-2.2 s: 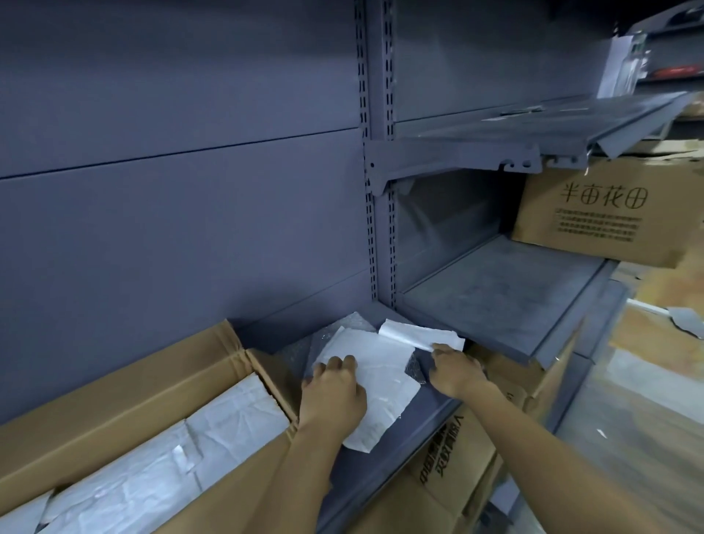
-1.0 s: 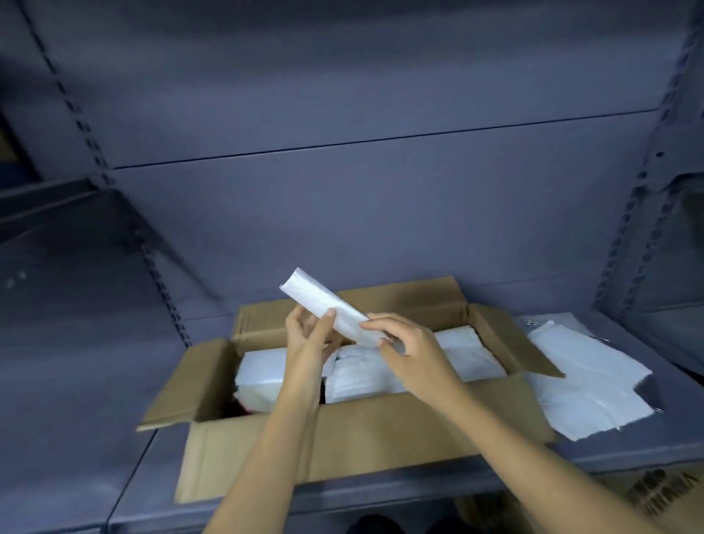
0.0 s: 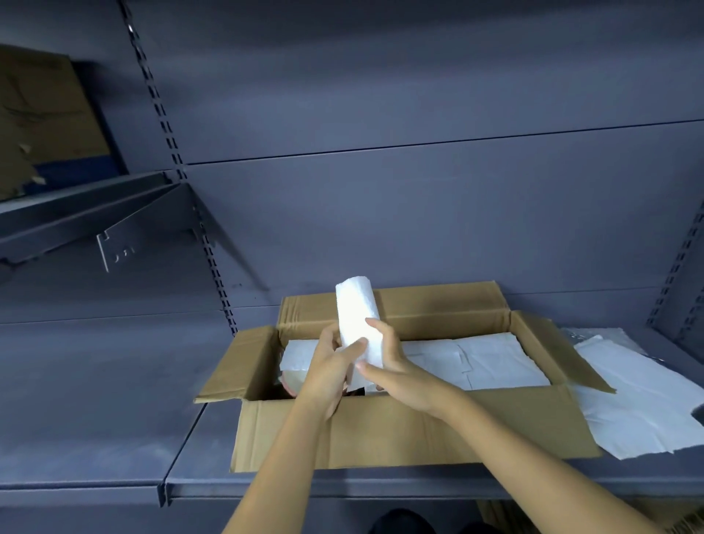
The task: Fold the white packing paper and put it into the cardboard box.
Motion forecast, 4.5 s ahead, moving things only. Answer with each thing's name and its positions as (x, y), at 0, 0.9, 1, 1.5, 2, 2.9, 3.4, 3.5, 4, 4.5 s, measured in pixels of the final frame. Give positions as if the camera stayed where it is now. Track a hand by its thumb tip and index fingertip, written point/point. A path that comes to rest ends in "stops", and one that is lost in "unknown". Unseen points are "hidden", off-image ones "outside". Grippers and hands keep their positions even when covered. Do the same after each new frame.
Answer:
curled white packing paper: (359, 319) (351, 324) (357, 320) (327, 364) (330, 379) (313, 388) (322, 375) (325, 374) (331, 376) (334, 375)
left hand: (368, 339)/(360, 328) (336, 342)/(333, 319) (345, 342)/(338, 325) (296, 328)/(314, 346) (301, 330)/(309, 367) (307, 381)/(286, 392) (300, 371)/(289, 380) (301, 365)/(302, 368) (293, 362)/(302, 346) (296, 353)/(302, 339)
right hand: (356, 356)/(365, 315) (344, 356)/(338, 344) (366, 344)/(360, 328) (337, 340)/(330, 365) (329, 351)/(350, 392) (331, 388)/(354, 399) (345, 363)/(358, 373) (347, 359)/(351, 363) (362, 365)/(356, 352) (381, 346)/(375, 343)

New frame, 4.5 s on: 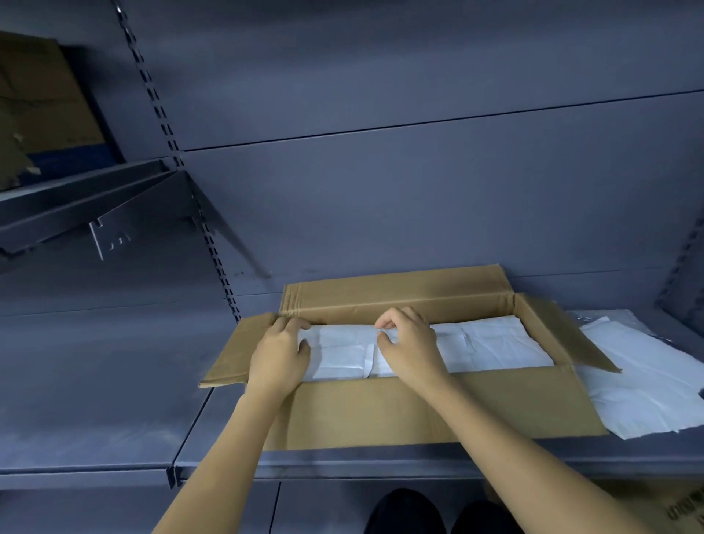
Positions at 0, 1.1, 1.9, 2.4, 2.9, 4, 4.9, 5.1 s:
curled white packing paper: (337, 360) (320, 364) stops
white bubble-lined packing paper: hidden (642, 359) (555, 266) (553, 270) (544, 285) (541, 298) (515, 329) (522, 328)
left hand: (299, 339)/(304, 325) (586, 360)/(574, 358) (498, 286)/(506, 268) (540, 279)/(578, 289) (530, 294)/(557, 304) (538, 294)/(572, 317) (495, 300)/(499, 317) (497, 324)/(505, 312)
right hand: (383, 331)/(377, 327) (628, 386)/(629, 372) (613, 275)/(616, 275) (562, 290)/(541, 266) (566, 307)/(535, 288) (563, 328)/(551, 326) (510, 343)/(503, 327) (491, 353)/(498, 343)

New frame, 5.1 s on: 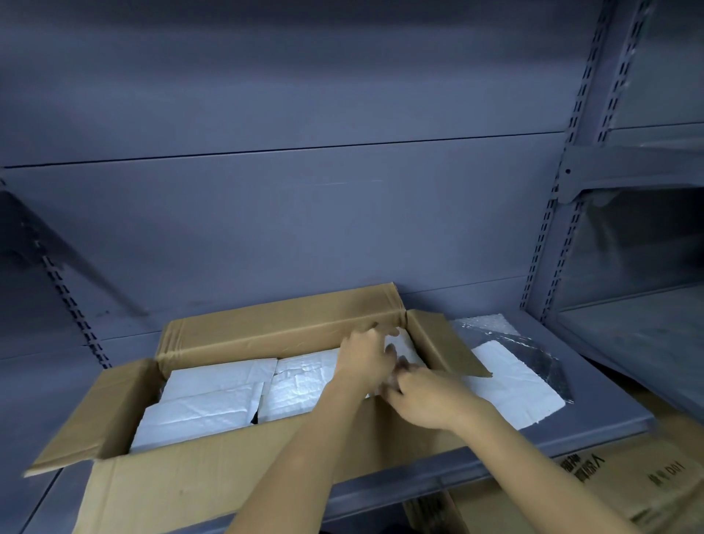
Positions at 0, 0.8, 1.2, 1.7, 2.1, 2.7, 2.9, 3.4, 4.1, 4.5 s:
creased white packing paper: (514, 383) (514, 383) (514, 383) (505, 385) (510, 390) (444, 274) (297, 315) (183, 374) (142, 410) (132, 400)
left hand: (387, 345)/(395, 331) (401, 376)/(400, 341) (407, 378)/(408, 343) (472, 356)/(478, 346) (482, 365)/(473, 363) (395, 307)/(389, 295) (282, 322)/(268, 300) (183, 368)/(172, 354) (194, 392)/(170, 379) (203, 374)/(187, 370)
right hand: (379, 377)/(389, 363) (388, 390)/(414, 406) (393, 389)/(416, 406) (508, 383)/(528, 370) (524, 405)/(545, 393) (453, 296)/(455, 288) (339, 328)/(339, 318) (256, 369)/(268, 321) (233, 385)/(214, 366) (224, 372)/(209, 351)

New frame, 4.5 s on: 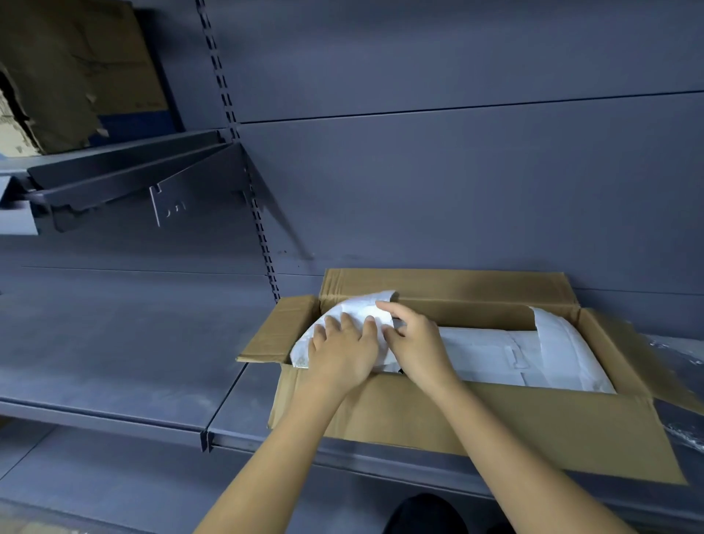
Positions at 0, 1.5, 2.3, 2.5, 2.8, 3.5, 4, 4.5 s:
white bubble-lined packing paper: (570, 352) (570, 352) (570, 352) (570, 352) (570, 352) (570, 352) (559, 354) (552, 351)
left hand: (365, 320)/(347, 314) (356, 323)/(322, 328) (335, 324)/(332, 338) (331, 281)/(331, 319) (332, 321)/(328, 329) (340, 322)/(322, 319) (371, 335)/(354, 317) (387, 350)/(357, 312)
right hand: (384, 323)/(373, 301) (374, 350)/(368, 353) (358, 344)/(354, 331) (354, 347)/(348, 340) (353, 347)/(349, 351) (356, 349)/(354, 351) (548, 310)/(530, 305) (544, 373)/(535, 343)

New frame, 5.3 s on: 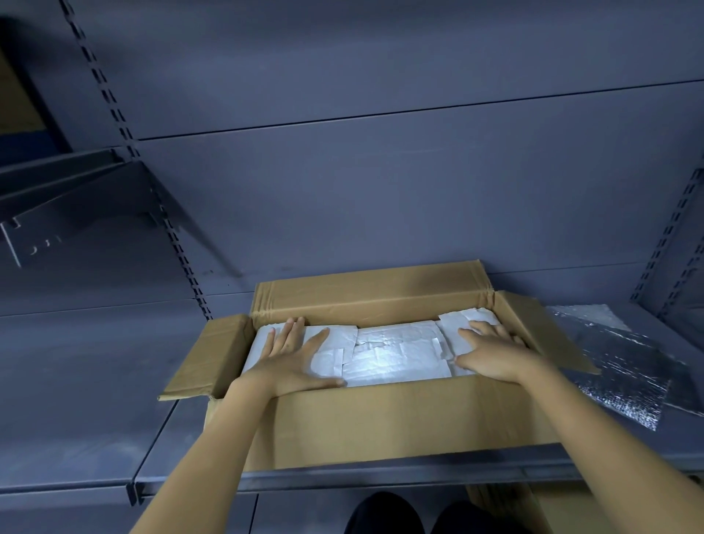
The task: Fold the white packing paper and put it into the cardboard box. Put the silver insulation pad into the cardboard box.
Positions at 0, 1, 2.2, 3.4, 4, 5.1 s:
white bubble-lined packing paper: (468, 336) (467, 335) (477, 324) stops
square silver insulation pad: (621, 378) (621, 378) (621, 378) (619, 369) (635, 327) (618, 345)
small silver insulation pad: hidden hidden hidden hidden (638, 371) (621, 375)
left hand: (348, 383)/(326, 326) (312, 334)/(311, 319) (316, 383)/(324, 378) (560, 365)/(549, 347) stops
right hand: (455, 353)/(456, 323) (477, 324)/(469, 313) (504, 372)/(497, 383) (633, 418)/(626, 389) (703, 368)/(695, 370) (653, 382)/(692, 374)

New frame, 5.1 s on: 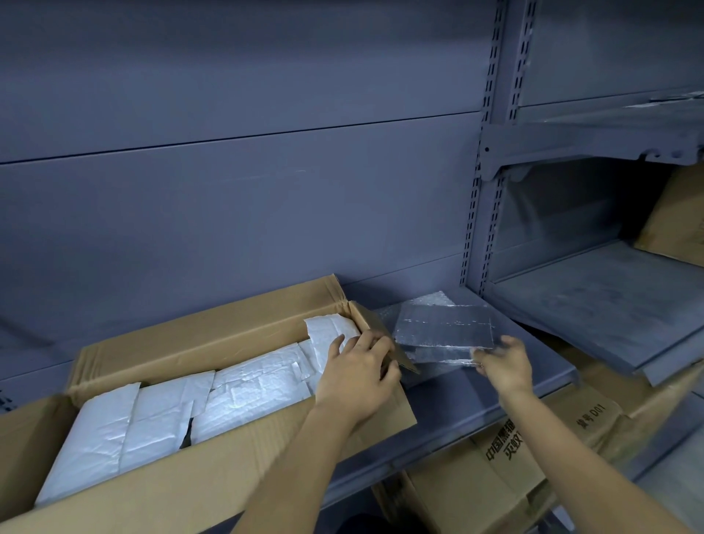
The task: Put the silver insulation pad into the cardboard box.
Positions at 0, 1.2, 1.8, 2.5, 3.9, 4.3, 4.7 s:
square silver insulation pad: (443, 328) (446, 335) (446, 335) (490, 309) (113, 365) (113, 374) (112, 378)
small silver insulation pad: (442, 355) (489, 381) (496, 374) (516, 355) (311, 335) (290, 368) (271, 384)
large silver insulation pad: (424, 369) (459, 406) (449, 398) stops
left hand: (393, 360)/(392, 347) (396, 362)/(392, 347) (395, 362)/(392, 349) (394, 363)/(391, 351) (57, 414)/(66, 423) (54, 426)/(62, 430) (52, 424)/(62, 428)
right hand: (471, 351)/(495, 337) (512, 362)/(510, 366) (524, 354)/(521, 350) (532, 328)/(542, 321) (352, 301)/(339, 296) (330, 332)/(310, 319) (294, 376)/(284, 375)

